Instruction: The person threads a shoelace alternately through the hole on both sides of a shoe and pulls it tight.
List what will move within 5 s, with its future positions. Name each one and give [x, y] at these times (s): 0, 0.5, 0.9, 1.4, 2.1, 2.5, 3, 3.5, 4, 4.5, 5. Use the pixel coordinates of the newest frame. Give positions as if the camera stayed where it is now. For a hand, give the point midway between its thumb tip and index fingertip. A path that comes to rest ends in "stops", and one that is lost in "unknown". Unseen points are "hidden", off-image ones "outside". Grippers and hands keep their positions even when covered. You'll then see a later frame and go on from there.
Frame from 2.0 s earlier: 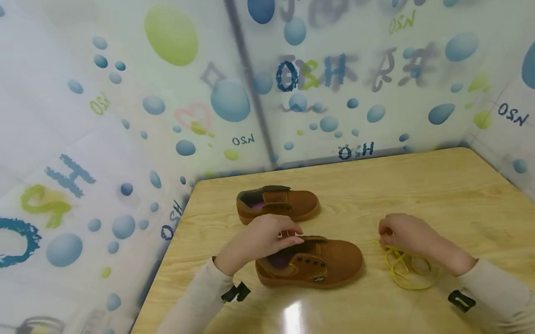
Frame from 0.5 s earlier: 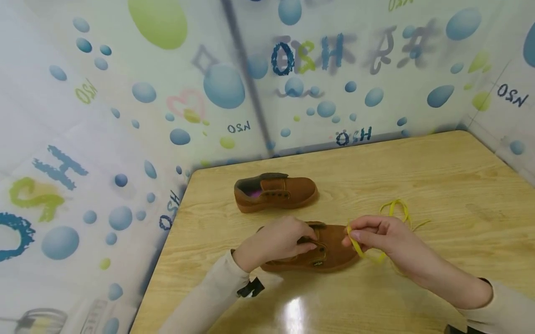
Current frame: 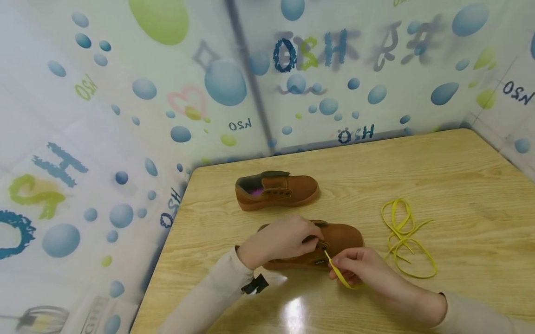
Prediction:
yellow shoelace: [396, 252] [396, 252] [396, 253] [394, 252] [392, 253] [383, 257] [347, 285] [340, 295] [335, 275] [335, 282] [331, 279]
left hand: [316, 242] [316, 234] [315, 238] [318, 241] [318, 237] [318, 219] [316, 193] [314, 167] [314, 152] [320, 151] [322, 156]
right hand: [327, 264] [324, 261] [322, 259] [321, 257] [322, 263] [321, 267] [322, 273] [322, 280] [325, 277] [323, 212] [321, 183]

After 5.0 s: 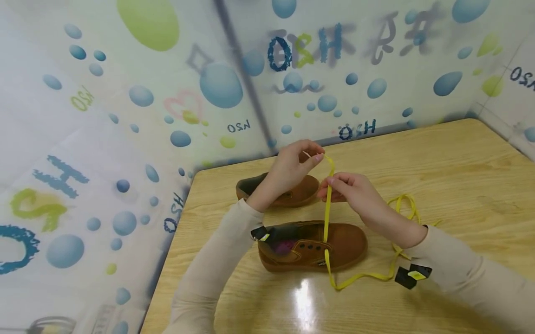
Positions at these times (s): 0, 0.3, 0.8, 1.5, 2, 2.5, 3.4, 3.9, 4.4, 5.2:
yellow shoelace: [333, 281] [331, 279] [331, 277] [332, 277] [333, 277] [333, 277] [334, 277] [332, 270] [327, 255] [328, 252]
left hand: [320, 155] [317, 177] [315, 226] [310, 214] [312, 215] [316, 214] [313, 207] [303, 172] [303, 148] [310, 136]
right hand: [319, 183] [321, 169] [325, 154] [317, 217] [314, 227] [314, 227] [315, 228] [318, 227] [321, 230] [319, 192]

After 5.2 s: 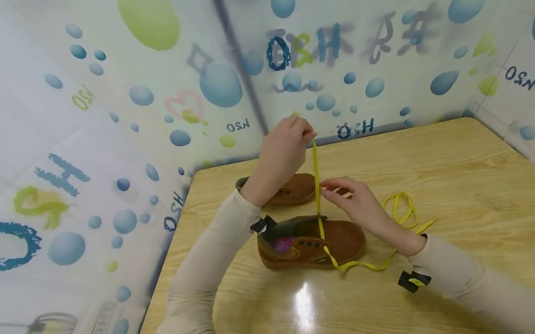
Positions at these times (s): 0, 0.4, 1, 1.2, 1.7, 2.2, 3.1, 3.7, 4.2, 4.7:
yellow shoelace: [326, 249] [325, 246] [322, 244] [322, 244] [319, 245] [316, 243] [315, 245] [322, 247] [323, 248] [317, 246]
left hand: [309, 134] [316, 138] [315, 139] [310, 146] [305, 215] [309, 242] [300, 226] [306, 243] stops
right hand: [317, 189] [311, 169] [309, 150] [312, 151] [314, 141] [316, 130] [313, 138] [311, 215] [320, 233] [302, 199]

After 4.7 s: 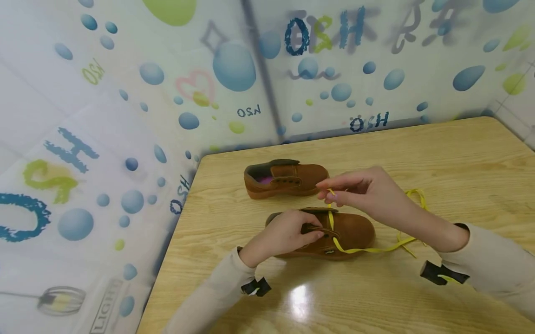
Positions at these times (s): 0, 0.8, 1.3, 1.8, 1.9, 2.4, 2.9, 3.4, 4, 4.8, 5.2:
yellow shoelace: [335, 239] [335, 240] [330, 226] [329, 230] [329, 229] [329, 227] [331, 230] [331, 228] stops
left hand: [319, 234] [318, 235] [319, 234] [316, 226] [315, 228] [313, 228] [290, 220] [269, 209] [251, 199] [239, 196] [229, 197]
right hand: [321, 191] [323, 208] [320, 226] [319, 232] [319, 233] [319, 228] [327, 216] [330, 217] [328, 218] [328, 227] [329, 226]

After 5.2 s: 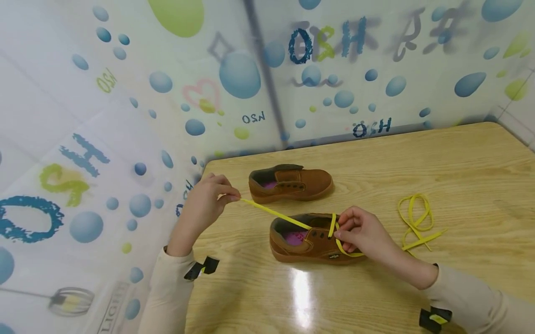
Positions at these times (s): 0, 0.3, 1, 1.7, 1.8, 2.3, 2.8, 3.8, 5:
yellow shoelace: [332, 229] [332, 229] [333, 230] [335, 230] [335, 230] [344, 236] [357, 228] [341, 206] [341, 216]
left hand: [235, 200] [227, 198] [240, 203] [281, 229] [283, 230] [298, 221] [310, 217] [315, 222] [315, 221]
right hand: [333, 230] [333, 229] [333, 233] [340, 241] [341, 240] [358, 228] [388, 195] [333, 115] [321, 169]

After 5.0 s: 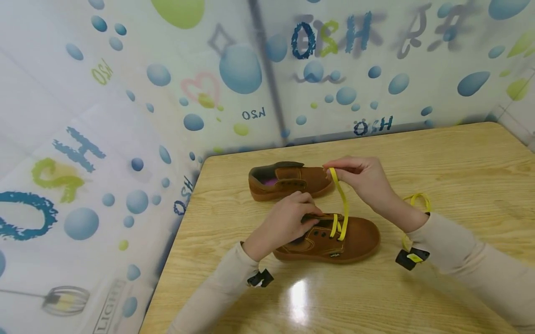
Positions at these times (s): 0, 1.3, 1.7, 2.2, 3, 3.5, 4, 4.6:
yellow shoelace: [344, 215] [338, 225] stops
left hand: [316, 220] [318, 217] [323, 219] [323, 221] [299, 224] [276, 223] [271, 226] [262, 226]
right hand: [324, 167] [322, 204] stops

